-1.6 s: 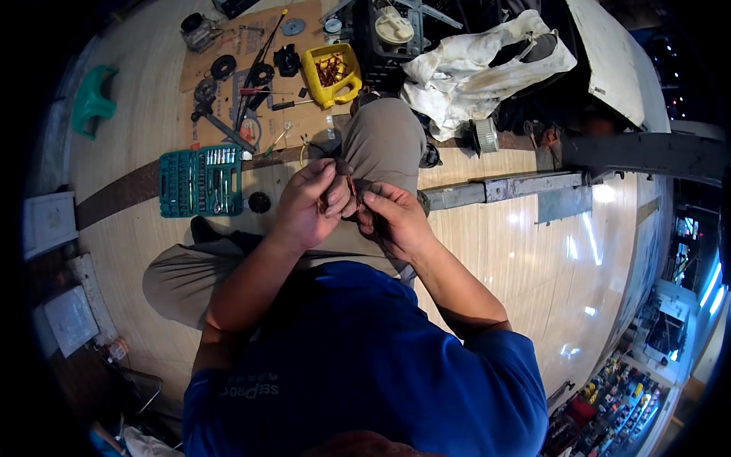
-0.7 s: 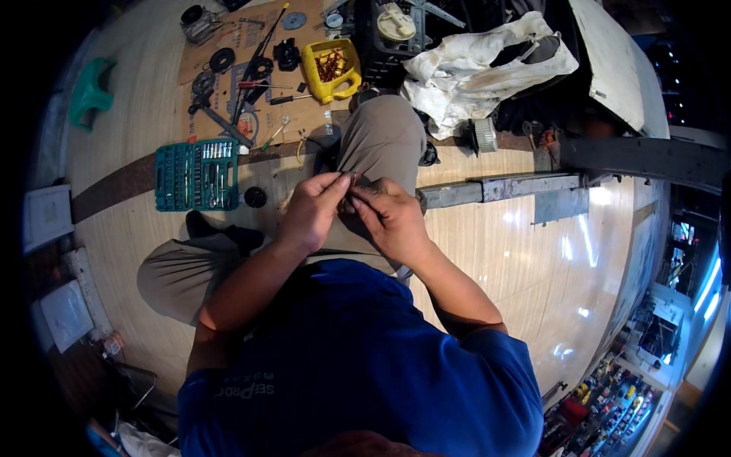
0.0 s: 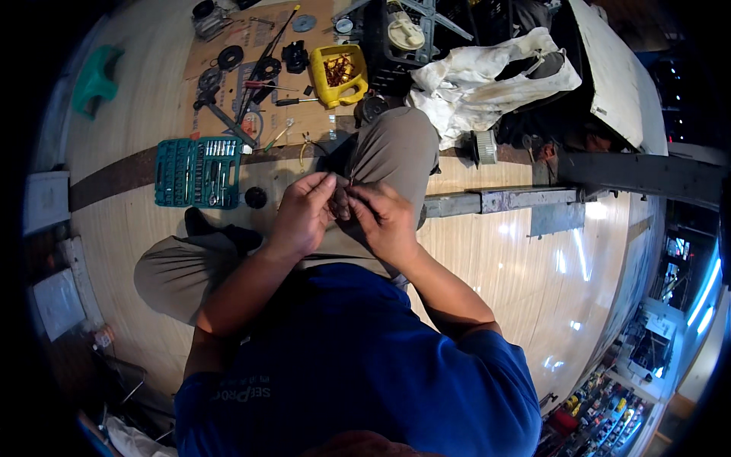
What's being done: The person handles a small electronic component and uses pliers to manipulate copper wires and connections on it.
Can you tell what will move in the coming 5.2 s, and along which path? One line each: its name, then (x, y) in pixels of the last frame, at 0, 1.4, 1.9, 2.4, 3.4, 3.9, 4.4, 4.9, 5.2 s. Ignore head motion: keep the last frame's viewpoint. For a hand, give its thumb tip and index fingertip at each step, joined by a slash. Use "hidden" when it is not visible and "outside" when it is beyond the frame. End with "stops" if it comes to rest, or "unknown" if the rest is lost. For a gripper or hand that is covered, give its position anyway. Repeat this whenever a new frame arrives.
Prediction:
twisted copper wire bundle: (346, 189) (336, 196) (351, 204) (346, 194) (355, 190) (329, 184) (366, 197) (333, 184) (348, 200)
left hand: (332, 178)/(346, 184) (324, 172)/(333, 179) (345, 200)/(352, 208) (336, 202)/(351, 209) (342, 195)/(361, 199) (317, 166)/(334, 156) (351, 197)/(370, 200) (317, 166)/(333, 155) (324, 171)/(342, 170)
right hand: (357, 203)/(353, 189) (347, 215)/(345, 210) (368, 196)/(343, 174) (350, 184)/(361, 172) (377, 187)/(386, 178) (352, 221)/(356, 210) (389, 193)/(396, 191) (353, 219)/(358, 213) (395, 219)/(398, 218)

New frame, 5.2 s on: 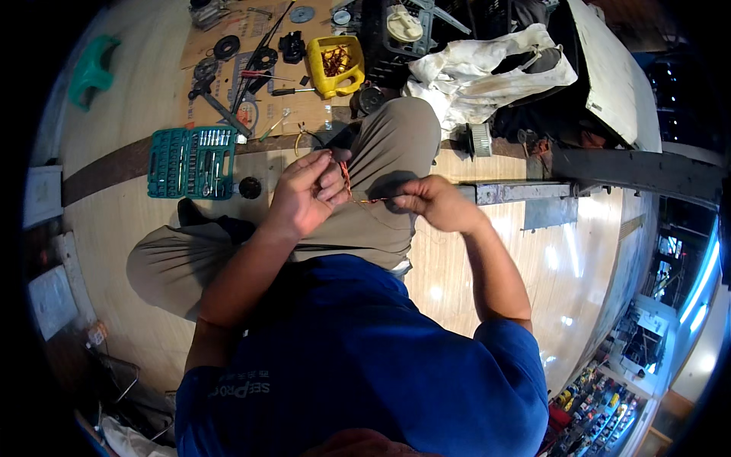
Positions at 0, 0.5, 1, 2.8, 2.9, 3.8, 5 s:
twisted copper wire bundle: (348, 185) (354, 175) (351, 175) (336, 180) (336, 180) (345, 165) (334, 137)
left hand: (324, 155)/(343, 153) (352, 172)/(365, 177) (324, 152)/(342, 150) (319, 183)/(339, 189) (319, 183)/(339, 189) (336, 160)/(349, 177) (330, 140)/(343, 158)
right hand: (395, 204)/(397, 205) (367, 172)/(377, 170) (365, 196)/(366, 205) (361, 187)/(366, 151) (360, 190)/(362, 154) (352, 172)/(362, 164) (340, 135)/(335, 142)

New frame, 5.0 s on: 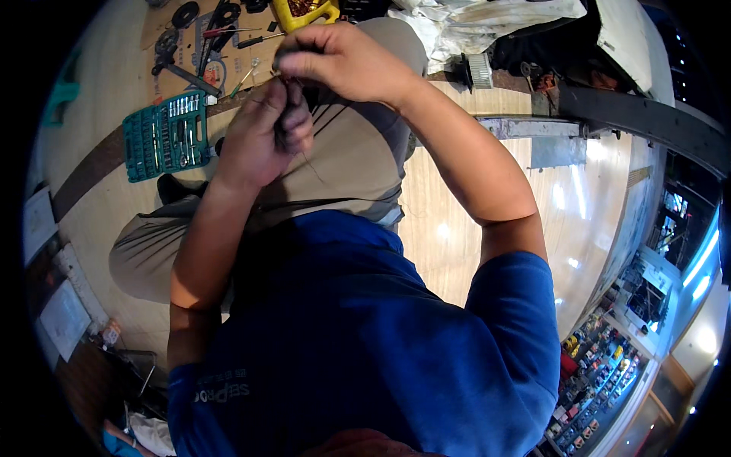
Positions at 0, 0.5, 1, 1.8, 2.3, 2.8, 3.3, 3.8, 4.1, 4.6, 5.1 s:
twisted copper wire bundle: (278, 75) (270, 83) (257, 93) (268, 85) (268, 108) (259, 108) (245, 97) (245, 94) (278, 108) (299, 136) (302, 122)
left hand: (273, 80)/(293, 99) (249, 56)/(270, 61) (228, 69)/(246, 67) (263, 84)/(281, 66) (241, 84)/(264, 85) (232, 83)/(249, 87) (240, 87)/(251, 76) (261, 104)/(271, 99) (285, 128)/(282, 130) (296, 164)/(290, 157) (308, 134)/(305, 124)
right hand: (282, 71)/(283, 82) (296, 88)/(294, 101) (295, 114)/(297, 109) (282, 118)/(300, 115) (286, 127)/(290, 122) (272, 125)/(281, 117) (289, 112)/(293, 106) (288, 123)/(294, 116) (304, 113)/(311, 104) (309, 118)/(312, 106) (299, 112)/(310, 102)

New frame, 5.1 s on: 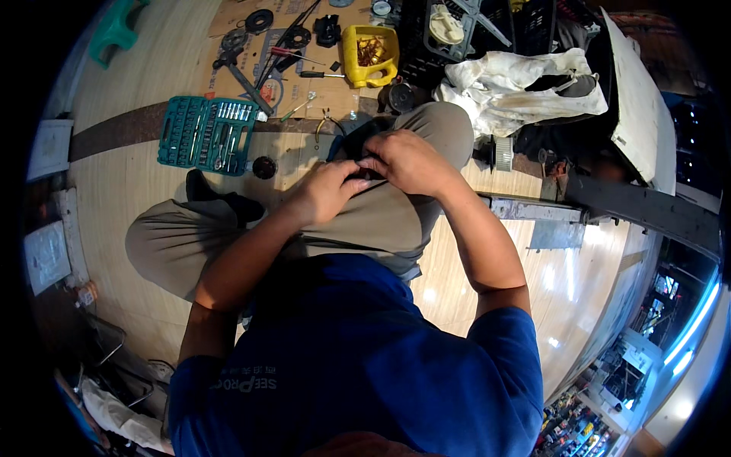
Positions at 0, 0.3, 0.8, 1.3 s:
twisted copper wire bundle: (363, 174) (358, 158) (336, 148) (322, 152)
left hand: (364, 185)/(362, 175) (356, 160)/(362, 168) (323, 126)/(333, 139) (300, 121)/(316, 127)
right hand: (367, 165)/(377, 159) (364, 154)/(375, 149) (351, 170)/(346, 149) (341, 181)/(332, 153)

